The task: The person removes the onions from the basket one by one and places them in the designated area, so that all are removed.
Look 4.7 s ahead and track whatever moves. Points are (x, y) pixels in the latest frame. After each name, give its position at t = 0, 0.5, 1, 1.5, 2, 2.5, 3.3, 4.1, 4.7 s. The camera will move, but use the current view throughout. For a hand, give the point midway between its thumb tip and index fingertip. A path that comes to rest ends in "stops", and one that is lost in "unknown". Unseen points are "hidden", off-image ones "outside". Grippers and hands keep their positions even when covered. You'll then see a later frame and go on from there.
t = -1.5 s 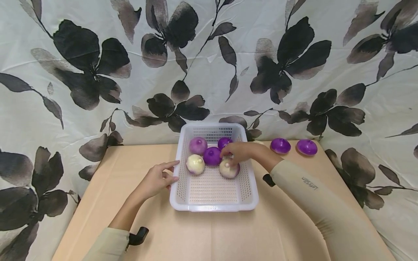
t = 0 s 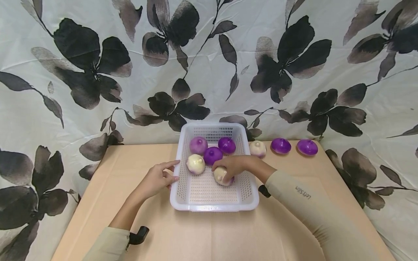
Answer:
cream and purple onion: (223, 175) (225, 170) (241, 152) (261, 150) (267, 163) (264, 168) stops
right hand: (217, 178) (219, 172) (235, 152) (257, 148) (265, 159) (263, 163) (262, 162) (267, 152) (230, 146)

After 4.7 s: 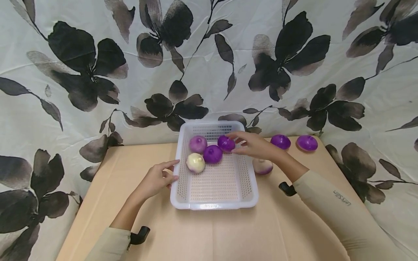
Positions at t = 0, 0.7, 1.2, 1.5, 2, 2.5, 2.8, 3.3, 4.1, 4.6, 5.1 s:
pale cream onion: (195, 163) (195, 163) (195, 163) (195, 163) (195, 171) (195, 172) (195, 175) (196, 176) (206, 160) (231, 146) (262, 145)
right hand: (228, 145) (195, 155) (187, 160) (188, 163) (188, 172) (188, 174) (188, 176) (190, 178) (200, 161) (225, 146) (258, 143)

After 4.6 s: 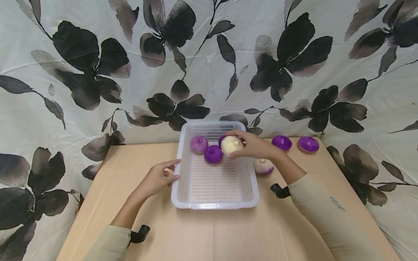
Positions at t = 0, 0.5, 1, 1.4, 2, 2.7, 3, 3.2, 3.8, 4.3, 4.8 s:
pale cream onion: (232, 146) (264, 145) (291, 153) (292, 161) (290, 165) stops
right hand: (226, 146) (259, 143) (286, 152) (289, 160) (289, 161) (289, 161) (289, 161) (289, 161) (289, 149) (264, 140) (234, 136)

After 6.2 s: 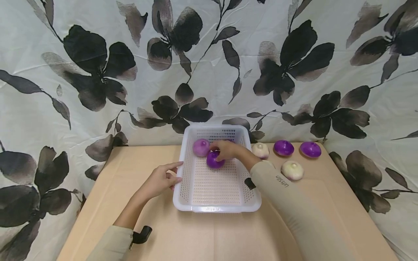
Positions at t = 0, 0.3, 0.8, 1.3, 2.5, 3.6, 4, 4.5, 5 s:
dark purple onion: (216, 159) (215, 162) (212, 165) (211, 167) (230, 146) (310, 149) (322, 161) (319, 169) (319, 169)
right hand: (211, 156) (211, 159) (207, 163) (203, 167) (223, 145) (309, 143) (321, 155) (321, 164) (322, 164)

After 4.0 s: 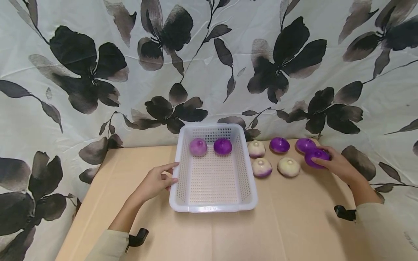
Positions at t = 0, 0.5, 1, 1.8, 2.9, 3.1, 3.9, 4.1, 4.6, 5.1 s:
dark purple onion: (317, 158) (315, 167) stops
right hand: (317, 152) (316, 161) (317, 162) (317, 160) (285, 139) (273, 138) (230, 132) (223, 132) (219, 135) (218, 140)

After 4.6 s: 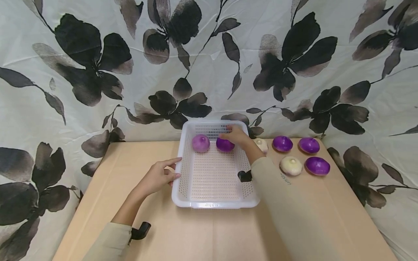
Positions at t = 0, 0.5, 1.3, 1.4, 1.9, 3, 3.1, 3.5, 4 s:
dark purple onion: (225, 144) (225, 144) (222, 145) (222, 146) (223, 141) (251, 127) (255, 128) (272, 141) (282, 169)
right hand: (222, 132) (221, 137) (217, 143) (217, 144) (218, 139) (245, 125) (249, 126) (268, 139) (278, 168)

